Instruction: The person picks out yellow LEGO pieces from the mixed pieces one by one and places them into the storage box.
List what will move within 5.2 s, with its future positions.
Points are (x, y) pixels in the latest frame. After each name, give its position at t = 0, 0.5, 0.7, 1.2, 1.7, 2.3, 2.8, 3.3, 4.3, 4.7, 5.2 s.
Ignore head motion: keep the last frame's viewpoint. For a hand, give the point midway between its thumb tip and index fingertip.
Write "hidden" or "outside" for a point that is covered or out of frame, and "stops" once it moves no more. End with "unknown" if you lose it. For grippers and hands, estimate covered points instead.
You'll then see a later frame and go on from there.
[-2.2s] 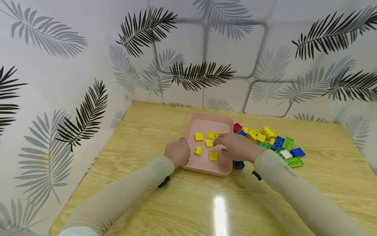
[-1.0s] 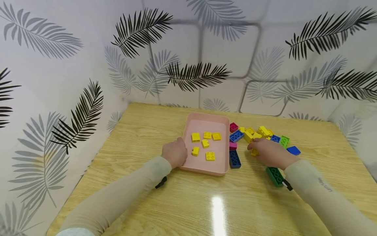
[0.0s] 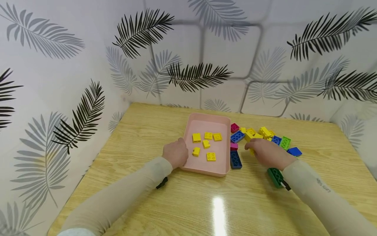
yellow square LEGO brick: (252, 150) (237, 142) (231, 140) (221, 138) (216, 141) (216, 147) stops
yellow square LEGO brick: (249, 136) hidden hidden hidden hidden hidden hidden (249, 135) (249, 139) (247, 136) (228, 134)
right hand: (245, 150) (231, 140) (226, 139) (217, 137) (211, 137) (212, 141) (227, 133) (241, 134) (244, 138) (241, 135) (224, 133)

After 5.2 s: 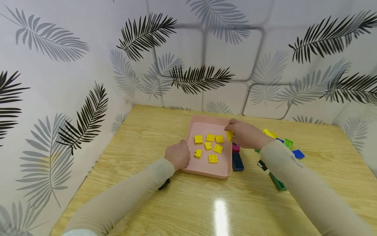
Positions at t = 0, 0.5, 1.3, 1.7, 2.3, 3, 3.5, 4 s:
yellow square LEGO brick: (230, 136) (213, 135) (203, 134) (201, 138) stops
right hand: (226, 135) (211, 135) (202, 135) (201, 136) (215, 136) (256, 134) (264, 140) (263, 144)

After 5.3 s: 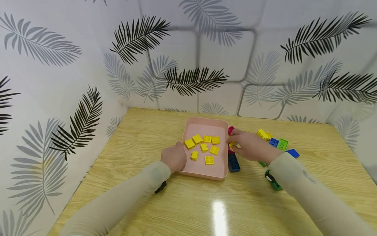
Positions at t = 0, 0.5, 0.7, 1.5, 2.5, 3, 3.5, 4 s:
yellow square LEGO brick: (232, 145) (222, 150) (220, 152) (220, 159) stops
right hand: (226, 145) (216, 150) (214, 152) (220, 148) (240, 135) stops

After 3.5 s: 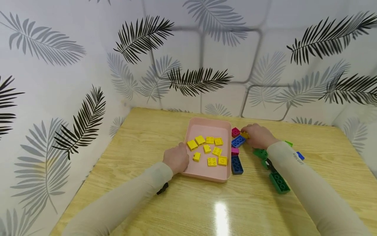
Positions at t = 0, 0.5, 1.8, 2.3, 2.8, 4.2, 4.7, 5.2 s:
small yellow LEGO brick: (244, 135) (247, 137) (213, 151) (205, 159) (203, 170) stops
right hand: (240, 136) (242, 137) (210, 151) (203, 158) (203, 160) (248, 145) (253, 143) (251, 142)

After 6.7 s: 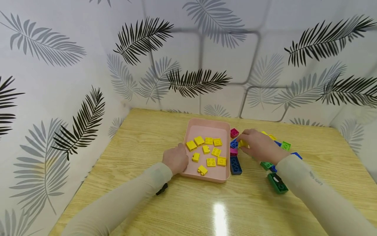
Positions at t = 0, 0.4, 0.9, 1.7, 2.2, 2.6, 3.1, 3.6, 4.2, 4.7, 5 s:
yellow square LEGO brick: (243, 144) (231, 151) (221, 163) (220, 172) stops
large yellow LEGO brick: (265, 134) (265, 134) (265, 134) (265, 134) (265, 134) (263, 136) (262, 138) (262, 139) (260, 140) (253, 138) (241, 138)
right hand: (236, 144) (225, 151) (216, 162) (217, 165) (234, 152) (248, 143) (254, 137) (256, 138) (255, 138) (246, 137) (236, 137)

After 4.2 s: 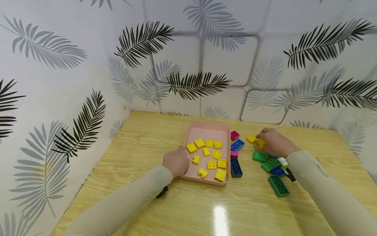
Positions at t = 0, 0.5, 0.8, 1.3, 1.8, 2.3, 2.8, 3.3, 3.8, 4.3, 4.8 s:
large yellow LEGO brick: (260, 142) (253, 140) (241, 140) (225, 144) (224, 149) stops
right hand: (255, 140) (246, 139) (236, 139) (222, 142) (220, 145) (222, 145) (242, 144) (255, 142) (259, 139) stops

